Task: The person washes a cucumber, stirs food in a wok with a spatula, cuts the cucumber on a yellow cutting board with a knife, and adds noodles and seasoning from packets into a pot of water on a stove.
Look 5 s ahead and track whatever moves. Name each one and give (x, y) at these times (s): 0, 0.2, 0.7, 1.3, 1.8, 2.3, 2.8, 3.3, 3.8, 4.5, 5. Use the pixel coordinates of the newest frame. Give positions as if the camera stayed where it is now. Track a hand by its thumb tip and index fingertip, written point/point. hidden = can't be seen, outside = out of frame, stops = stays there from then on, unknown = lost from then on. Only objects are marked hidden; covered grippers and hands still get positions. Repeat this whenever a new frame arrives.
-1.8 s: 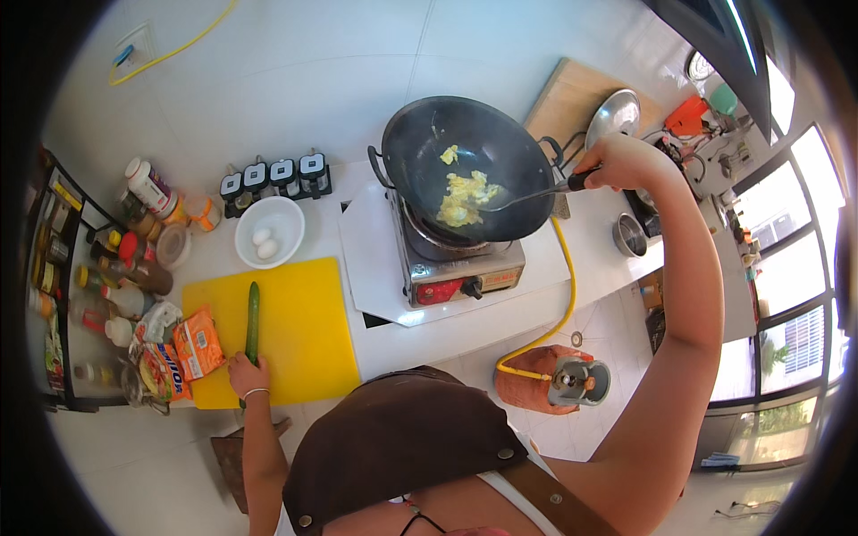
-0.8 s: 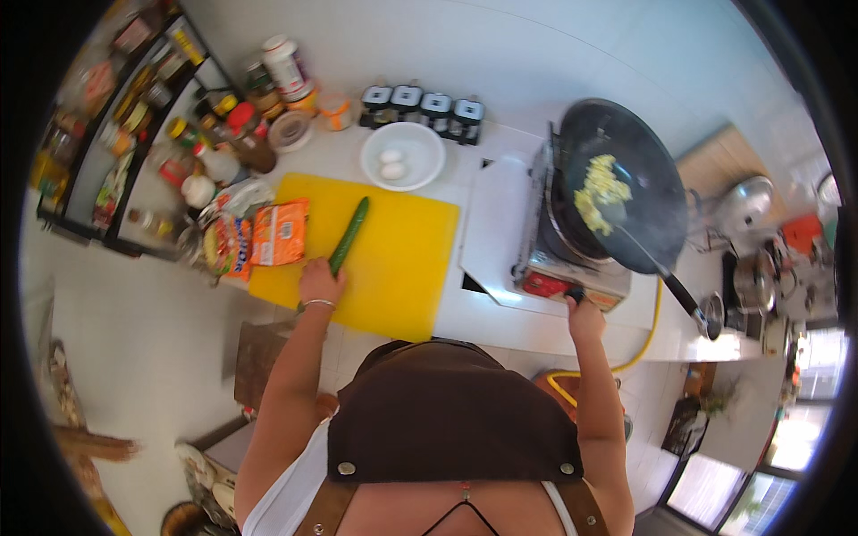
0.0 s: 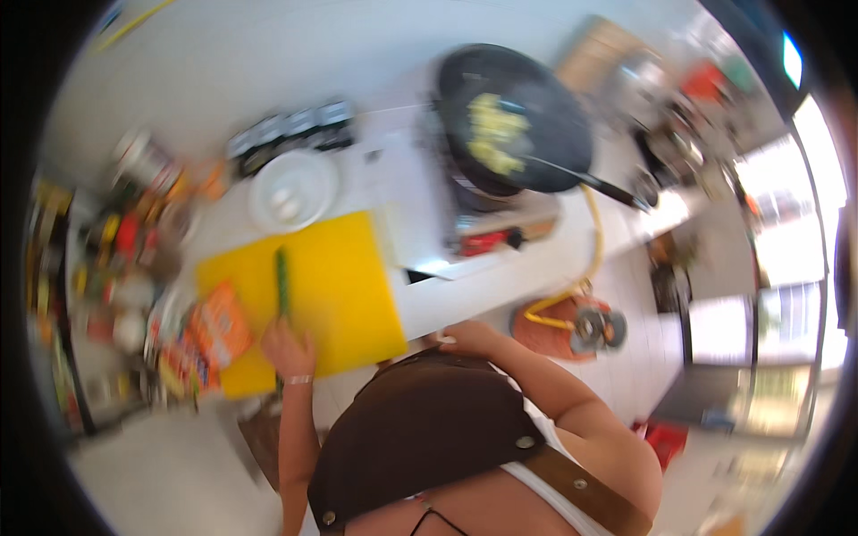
green cucumber: (283, 301) (285, 323) (285, 323) (285, 323) (285, 323) (285, 323) (285, 323) (285, 323) (296, 308) (282, 325) (281, 327)
cleaver with dark handle: hidden hidden hidden hidden hidden hidden (351, 284) (422, 287) (402, 293) (379, 311) (373, 315)
sealed orange noodle packet: (220, 326) (220, 326) (220, 326) (220, 326) (220, 326) (220, 326) (220, 326) (219, 290) (208, 277) stops
left hand: (306, 334)/(282, 316) (336, 333)/(322, 313) (260, 357)/(236, 350) unknown
right hand: (444, 346)/(450, 340) (461, 353)/(465, 342) (487, 370)/(485, 356) (433, 342)/(434, 327) (392, 355)/(390, 334) (346, 376)/(354, 377) (355, 276)/(342, 284) (419, 309)/(423, 311) (407, 317)/(409, 318) (401, 331)/(400, 323) (397, 333)/(401, 329)

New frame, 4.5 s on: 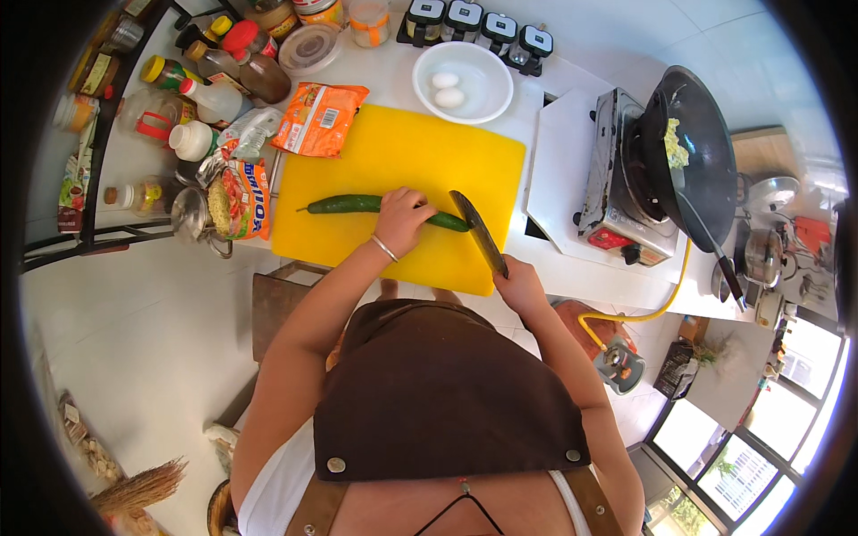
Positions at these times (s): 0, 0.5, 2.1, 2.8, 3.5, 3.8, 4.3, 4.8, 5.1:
cleaver with dark handle: (484, 241) (476, 242) (434, 212) (461, 230) (488, 226) (494, 231) (501, 247) (508, 247) (507, 243)
left hand: (422, 221)/(434, 213) (446, 246)/(452, 235) (435, 236)/(444, 226) (442, 244)/(449, 233) (446, 245)/(447, 235) (453, 222)/(453, 215) (454, 217)/(456, 215) (453, 218)/(454, 214) (500, 255)/(501, 247)
right hand: (496, 272)/(496, 263) (491, 272)/(494, 270) (466, 253)/(465, 247) (486, 265)/(488, 261) (500, 260)/(503, 255) (503, 266)/(505, 261) (505, 277)/(507, 280) (509, 276)/(509, 281) (510, 273)/(512, 272)

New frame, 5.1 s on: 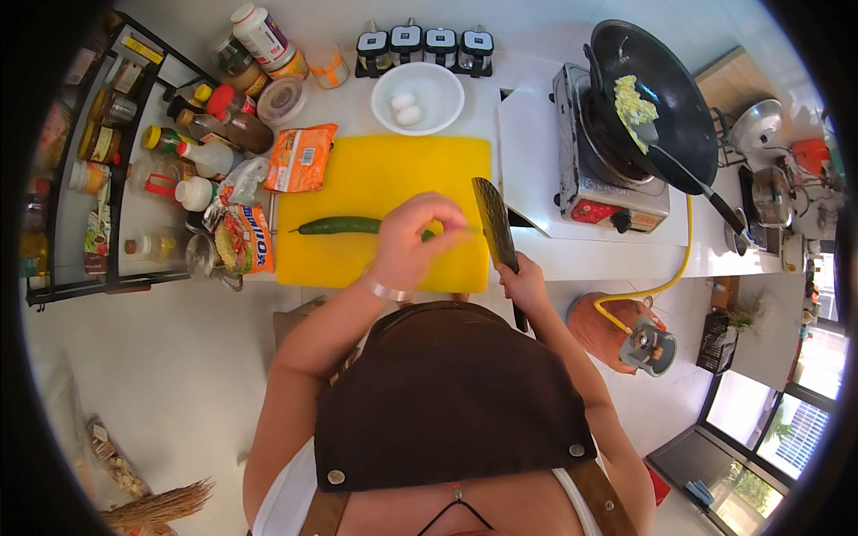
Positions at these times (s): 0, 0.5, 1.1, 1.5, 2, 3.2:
green cucumber: (365, 225) (365, 225) (365, 225) (365, 230) (345, 205) (338, 215)
cleaver with dark handle: (500, 241) (471, 218) (461, 200) (451, 197) (449, 205) (448, 204)
left hand: (459, 237)/(456, 229) outside (372, 260)/(365, 243) (354, 232)/(358, 220) (336, 229)/(328, 209) (381, 266)/(382, 242)
right hand: (500, 266)/(503, 265) (486, 255)/(484, 221) (476, 235)/(470, 205) (471, 236)/(465, 214) (498, 262)/(489, 252) (551, 269)/(549, 264)

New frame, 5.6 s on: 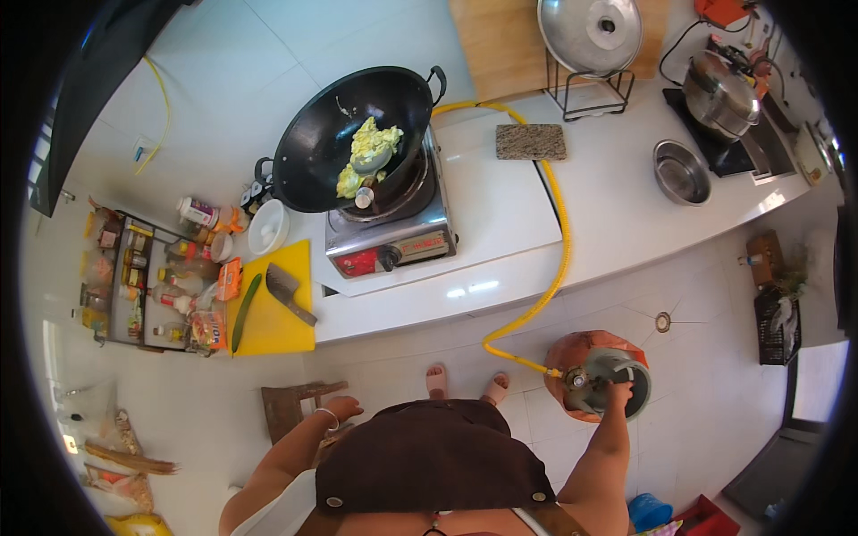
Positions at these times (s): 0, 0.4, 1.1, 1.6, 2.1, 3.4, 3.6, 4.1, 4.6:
domed steel pot lid with black knob: (725, 91) (725, 91) (725, 91) (725, 91) (725, 91) (725, 91) (726, 85) (733, 67) (792, 125)
left hand: (362, 412)/(358, 405) (373, 400)/(368, 400) (397, 387)/(386, 388) (457, 423)/(448, 416) (568, 345)/(566, 327) (644, 304)/(625, 264) (653, 301)/(629, 266) (671, 297)/(648, 291) (675, 282)/(651, 274)
right hand: (614, 381)/(634, 383) (545, 387)/(554, 380) (488, 483)/(497, 480) (545, 521)/(555, 522) (659, 479)/(666, 464) (777, 116)/(773, 104) (738, 69)/(734, 58) (738, 44)/(734, 37) (797, 103)/(795, 98)

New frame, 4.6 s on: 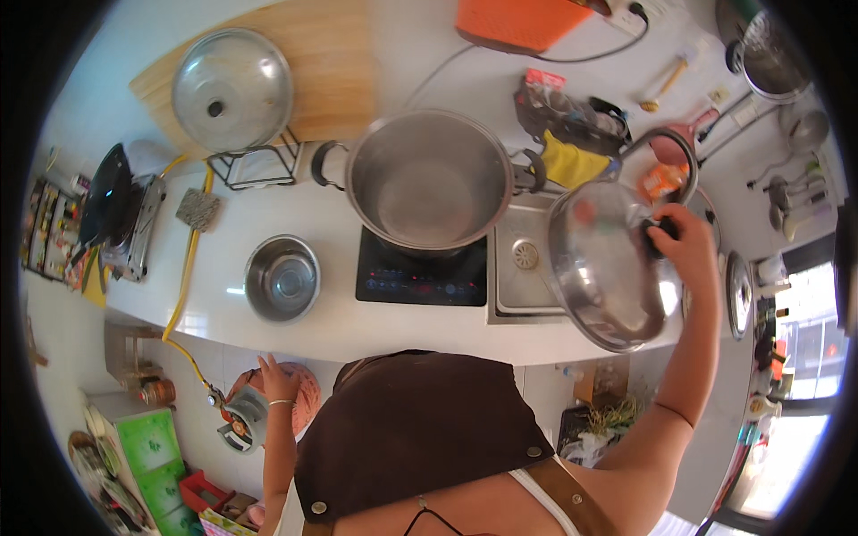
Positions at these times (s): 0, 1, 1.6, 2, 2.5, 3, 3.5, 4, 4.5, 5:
sealed orange noodle packet: (88, 243) (88, 243) (88, 243) (88, 243) (88, 243) (88, 243) (88, 243) (88, 243) (97, 242) (80, 262)
domed steel pot lid with black knob: (614, 265) (540, 261) stops
round dried noodle block: hidden hidden hidden hidden hidden hidden hidden hidden (84, 278) (90, 301)
left hand: (295, 374)/(267, 354) (352, 466)/(330, 461) (327, 514)/(319, 515) (270, 517)/(263, 515) (243, 515)/(251, 517) (161, 461)/(160, 462) (102, 358)/(99, 346) (85, 290)/(84, 293) (86, 282)/(88, 282) (79, 285)/(80, 282)
right hand: (653, 230)/(659, 218) (549, 246)/(558, 222) (319, 456)/(309, 443) (275, 489)/(275, 485) (201, 481)/(206, 481) (136, 438)/(144, 438) (110, 357)/(114, 359) (86, 264)/(91, 265) (100, 253)/(106, 255) (85, 277)/(88, 274)

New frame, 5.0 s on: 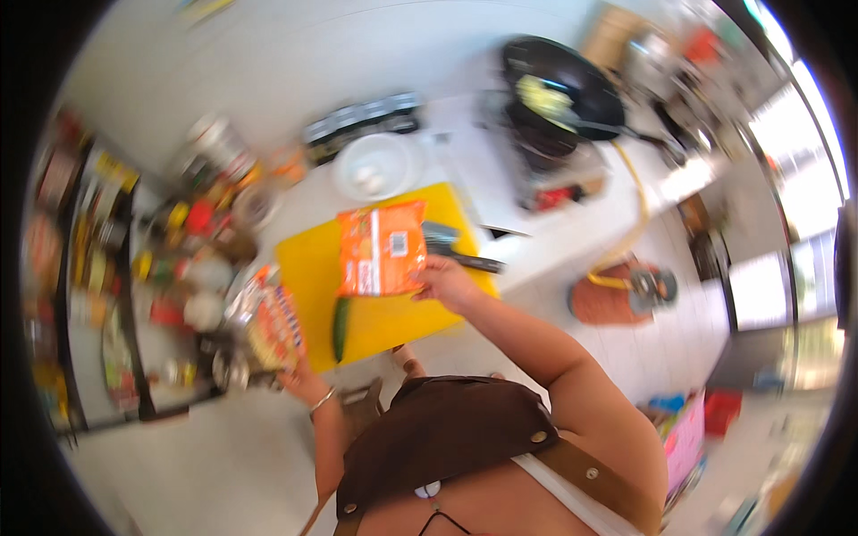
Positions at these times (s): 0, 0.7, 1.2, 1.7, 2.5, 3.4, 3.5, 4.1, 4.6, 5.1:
sealed orange noodle packet: (382, 249) (674, 363) (709, 395) (732, 328) (720, 184) (711, 158) stops
torn noodle packet with blue lettering: (272, 322) (674, 299) (730, 290) (729, 253) (717, 185) (707, 163) (706, 163) (689, 166) (707, 155) (707, 155)
round dried noodle block: (424, 326) (646, 276) (715, 283) (715, 242) (705, 185) (700, 164) (699, 165) (701, 152) (702, 119) (682, 103)
left hand: (298, 350)/(288, 347) (639, 313)/(641, 296) (713, 300)/(712, 291) (716, 265)/(712, 255) (710, 200)/(705, 194) (697, 175)/(692, 167) (696, 176)/(691, 166) (687, 173)/(678, 164) (706, 133)/(696, 126) (684, 103)/(675, 97)
right hand: (413, 273)/(407, 268) (661, 381)/(659, 378) (702, 412)/(700, 411) (726, 341)/(725, 339) (719, 194)/(718, 194) (708, 163)/(706, 157) (707, 164)/(705, 157) (705, 153)/(702, 145) (708, 117)/(702, 115) (685, 104)/(678, 98)

